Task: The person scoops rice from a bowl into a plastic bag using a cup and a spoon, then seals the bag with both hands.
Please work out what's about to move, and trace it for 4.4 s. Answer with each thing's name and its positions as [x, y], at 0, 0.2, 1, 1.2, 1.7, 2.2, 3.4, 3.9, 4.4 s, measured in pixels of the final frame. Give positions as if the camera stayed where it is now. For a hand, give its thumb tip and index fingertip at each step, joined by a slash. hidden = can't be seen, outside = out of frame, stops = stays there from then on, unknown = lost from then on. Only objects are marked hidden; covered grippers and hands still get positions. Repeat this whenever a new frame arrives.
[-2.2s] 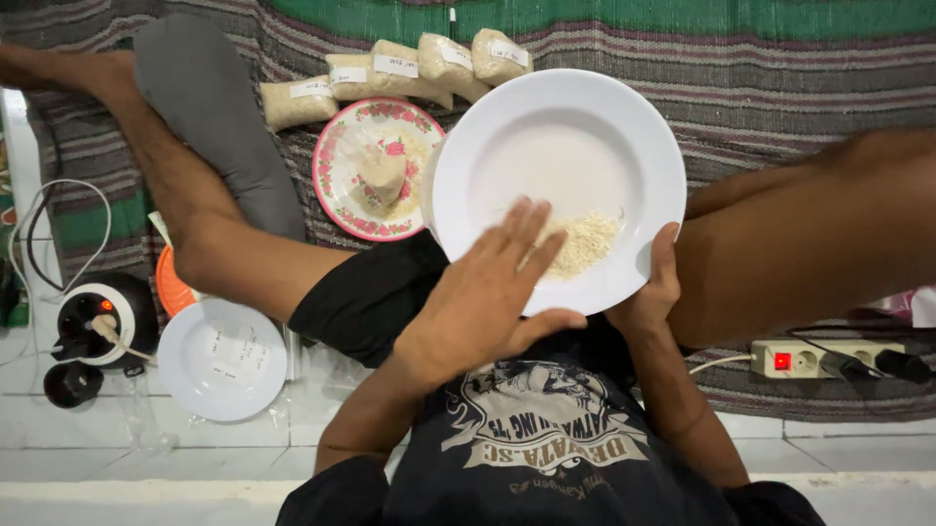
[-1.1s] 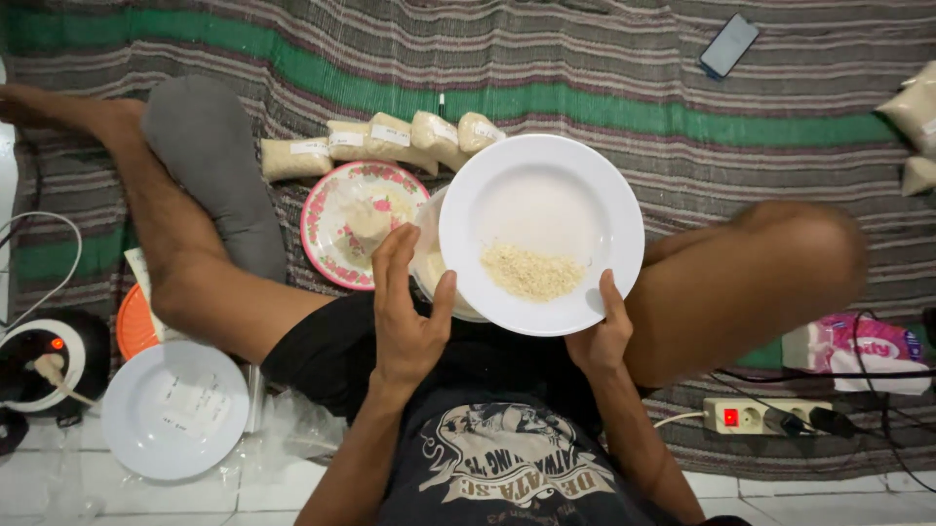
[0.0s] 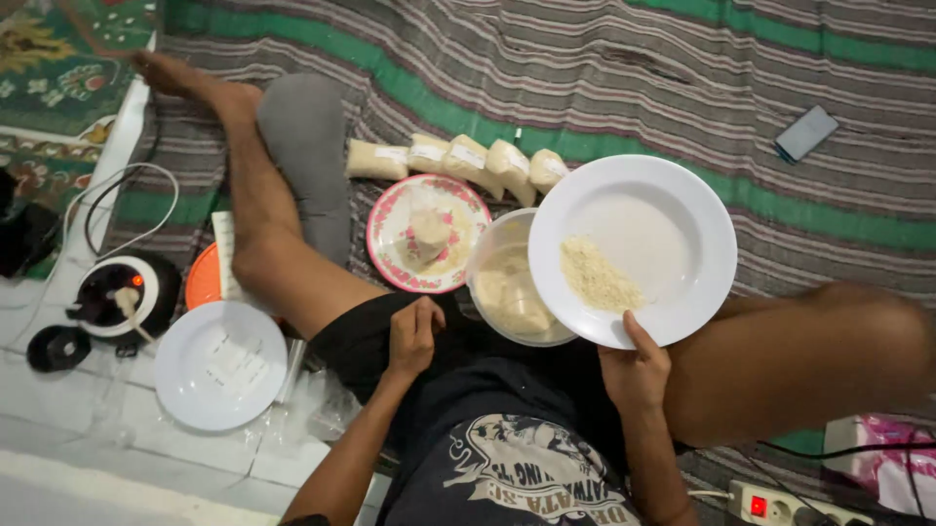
white deep plate for rice: [632, 251] [618, 252] [621, 233] [601, 234] [589, 241] stops
open, partly filled plastic bag of rice: [429, 234] [429, 234] [429, 234] [429, 234] [436, 236] [434, 239] [430, 238] [441, 242] [449, 248]
left hand: [430, 298]/[445, 323] [429, 291]/[446, 315] [428, 277]/[422, 272] [425, 226]/[391, 202] [448, 220]/[434, 205] [430, 218]/[420, 219] [411, 207]/[413, 214] [429, 207]/[433, 217] [439, 230]/[433, 221]
right hand: [638, 317]/[634, 285] [626, 311]/[621, 280] [617, 288]/[611, 257] [600, 289]/[596, 260] [595, 290]/[577, 267] [589, 293]/[570, 273] [591, 285]/[575, 275] [596, 275]/[573, 291] [592, 275]/[574, 302]

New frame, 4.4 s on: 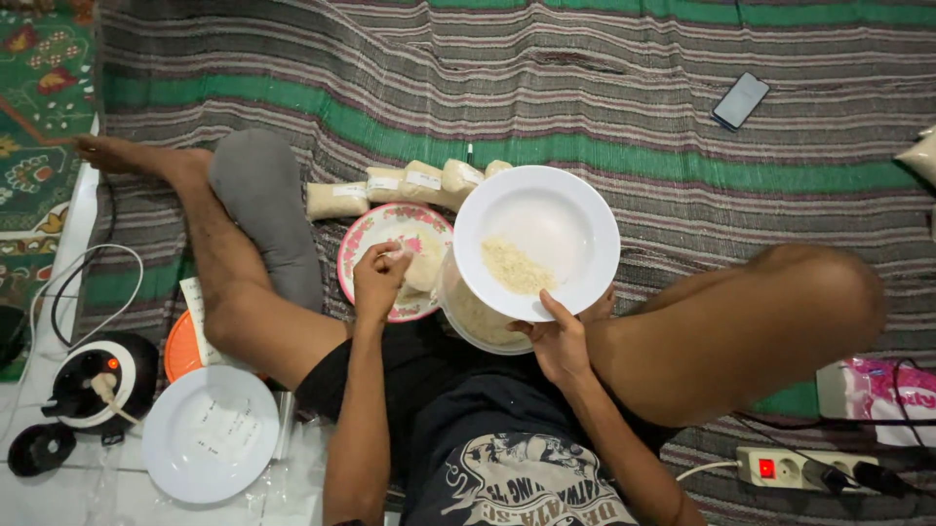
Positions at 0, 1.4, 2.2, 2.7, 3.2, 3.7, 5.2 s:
white deep plate for rice: [535, 244] [533, 245] [533, 247] [533, 245] [531, 248] [533, 250] [573, 233]
left hand: [405, 256]/[398, 248] [381, 248]/[364, 232] [387, 252]/[374, 242] [395, 254]/[380, 250] [409, 250]/[415, 263] [412, 250]/[419, 260] [523, 336]/[519, 301]
right hand: [547, 276]/[533, 306] [545, 291]/[529, 276] [545, 291]/[531, 274] [546, 294]/[532, 278] [545, 296]/[531, 278] [545, 296]/[531, 281] [618, 281]/[581, 258]

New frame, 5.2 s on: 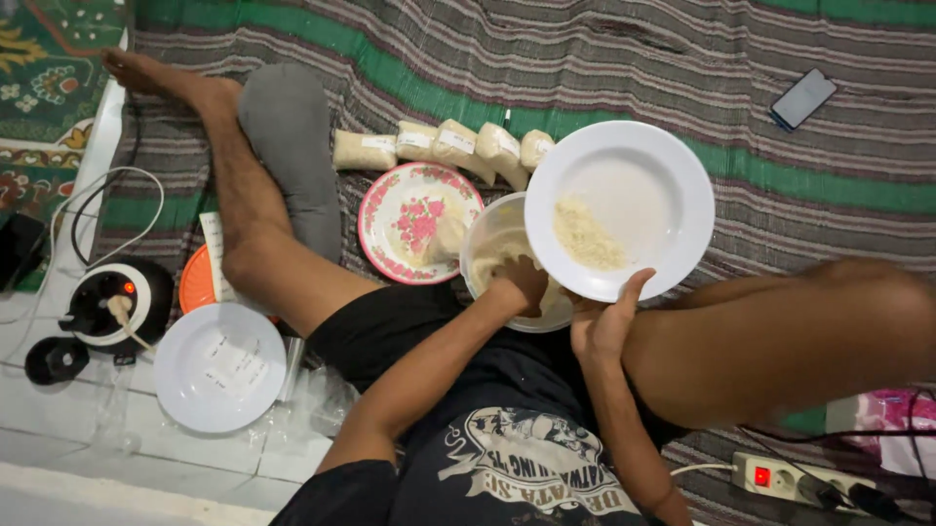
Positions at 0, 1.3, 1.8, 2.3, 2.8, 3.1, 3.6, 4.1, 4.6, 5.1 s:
white deep plate for rice: [619, 212] [634, 207] [621, 202] [627, 206] [619, 206] [611, 208] [578, 225] [642, 219] [592, 228] [549, 256]
small translucent plastic cup: hidden [555, 289] [553, 289] [550, 286] [551, 285] [552, 276] [553, 278] [540, 264] [506, 289] [514, 279]
left hand: [542, 313]/[541, 277] [549, 245]/[563, 255] [542, 236]/[556, 249] [534, 231]/[550, 248] [534, 233]/[550, 247] [534, 234]/[550, 238] [539, 241]/[540, 235] [527, 250]/[521, 230] [492, 260]/[511, 257] [508, 257]/[519, 250]
right hand: [661, 268]/[622, 240] [596, 262]/[610, 237] [584, 275]/[593, 245] [580, 276]/[599, 244] [579, 290]/[596, 270] [580, 290]/[587, 285] [583, 281]/[585, 270] [635, 272]/[644, 250] [612, 271]/[607, 259] [564, 308]/[552, 294]

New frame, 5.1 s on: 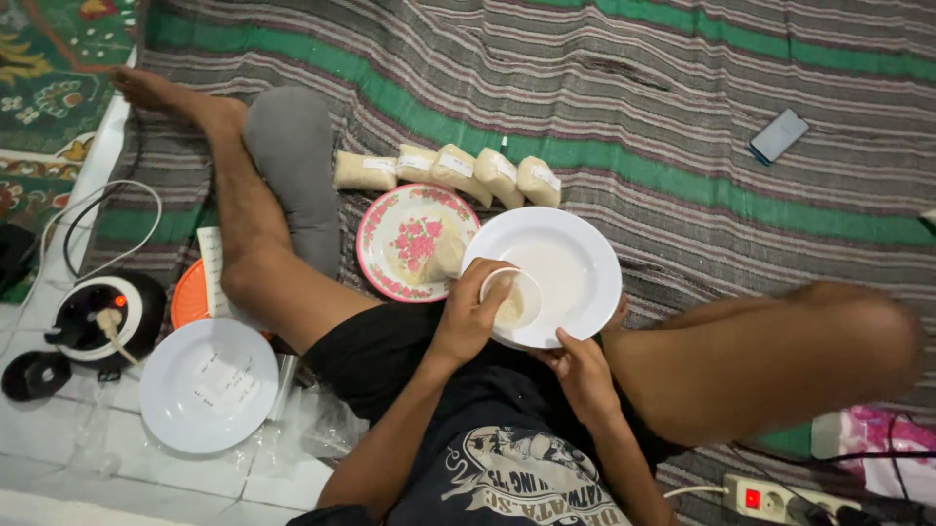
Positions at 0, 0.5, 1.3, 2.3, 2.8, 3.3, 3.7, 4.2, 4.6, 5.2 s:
small translucent plastic cup: [510, 298] [529, 296] [537, 303] stops
open, partly filled plastic bag of rice: [445, 254] [445, 254] [445, 254] [445, 254] [445, 254] [445, 254] [445, 254] [435, 253] [427, 229] [505, 263]
left hand: [505, 276]/[516, 269] [531, 274]/[544, 274] [426, 252]/[409, 237] [415, 239]/[413, 237] [415, 243]/[414, 236] [448, 252]/[429, 236] [442, 240]/[427, 251] [423, 234]/[428, 247] [396, 209]/[402, 233] [453, 243]/[461, 260]
right hand: [559, 326]/[546, 313] [554, 361]/[546, 369] [597, 332]/[587, 319] [595, 314]/[582, 306] [595, 314]/[585, 306] [588, 310]/[579, 298] [589, 310]/[578, 299] [590, 310]/[580, 301] [596, 313]/[586, 302] [505, 334]/[554, 262]

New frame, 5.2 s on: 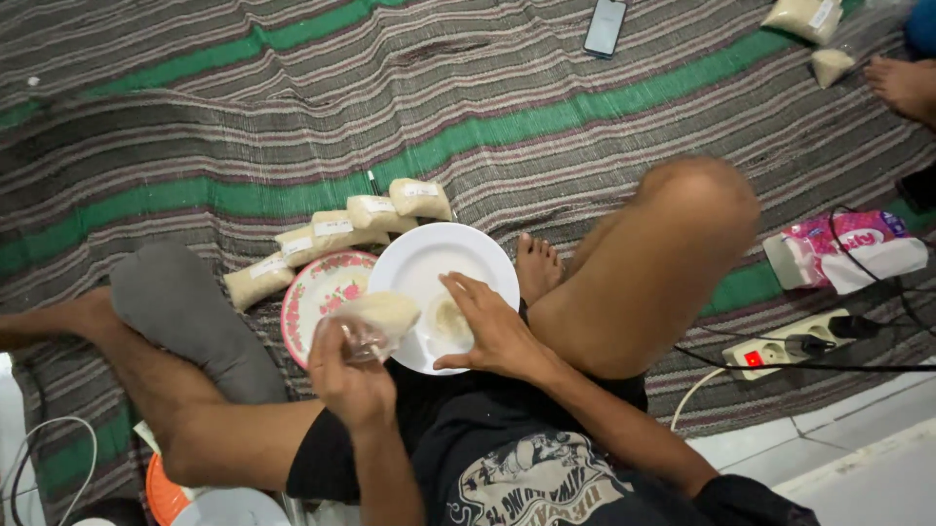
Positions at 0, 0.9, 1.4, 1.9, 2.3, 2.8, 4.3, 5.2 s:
small translucent plastic cup: [449, 324] [449, 324] [449, 324] [449, 324] [449, 324] [449, 324] [372, 316] [366, 295]
open, partly filled plastic bag of rice: [376, 321] [404, 299] [388, 301] [399, 295] [404, 294] [397, 291] [407, 288] [401, 296]
left hand: [329, 326]/[346, 336] [365, 292]/[384, 314] [370, 302]/[384, 318] [388, 305]/[380, 301] [377, 281]/[394, 291] [413, 325]/[418, 328] [332, 323]/[357, 291] [365, 292]/[365, 270]
right hand: [439, 367]/[443, 277] [443, 342]/[445, 270] [397, 314]/[403, 284] [419, 269]/[415, 269] [438, 251]/[429, 261] [432, 251]/[421, 247] [432, 267]/[420, 246] [427, 276]/[414, 248]

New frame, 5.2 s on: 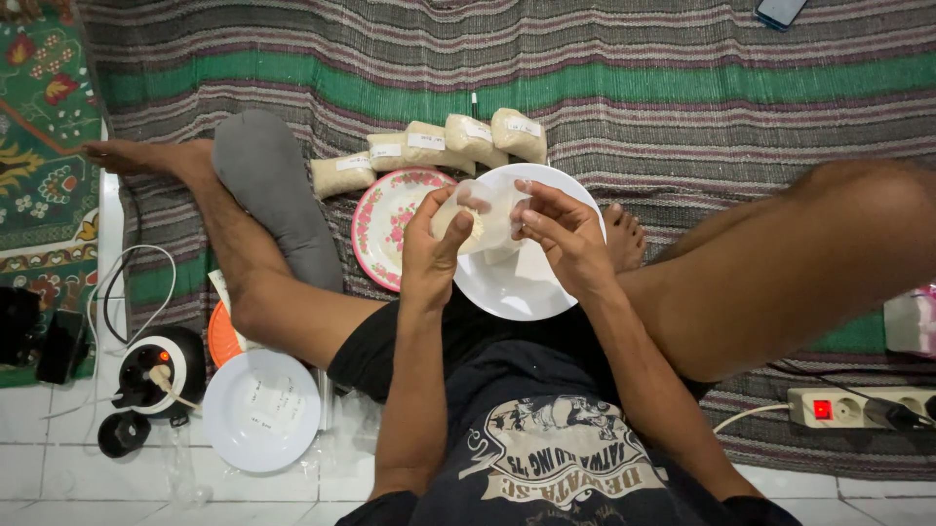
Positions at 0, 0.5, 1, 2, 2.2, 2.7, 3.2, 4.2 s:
small translucent plastic cup: [465, 218] [454, 202] [456, 205] [463, 201] [470, 198] [470, 194] [478, 192] [483, 205]
open, partly filled plastic bag of rice: [502, 229] [500, 223] [495, 229] [494, 235] [495, 238] [494, 238] [495, 241] [502, 248]
left hand: [467, 214]/[466, 193] [465, 192]/[455, 183] [485, 192]/[462, 184] [499, 187]/[470, 182] [508, 190]/[479, 177] [509, 185]/[475, 172] [519, 194]/[474, 167] [523, 210]/[478, 171]

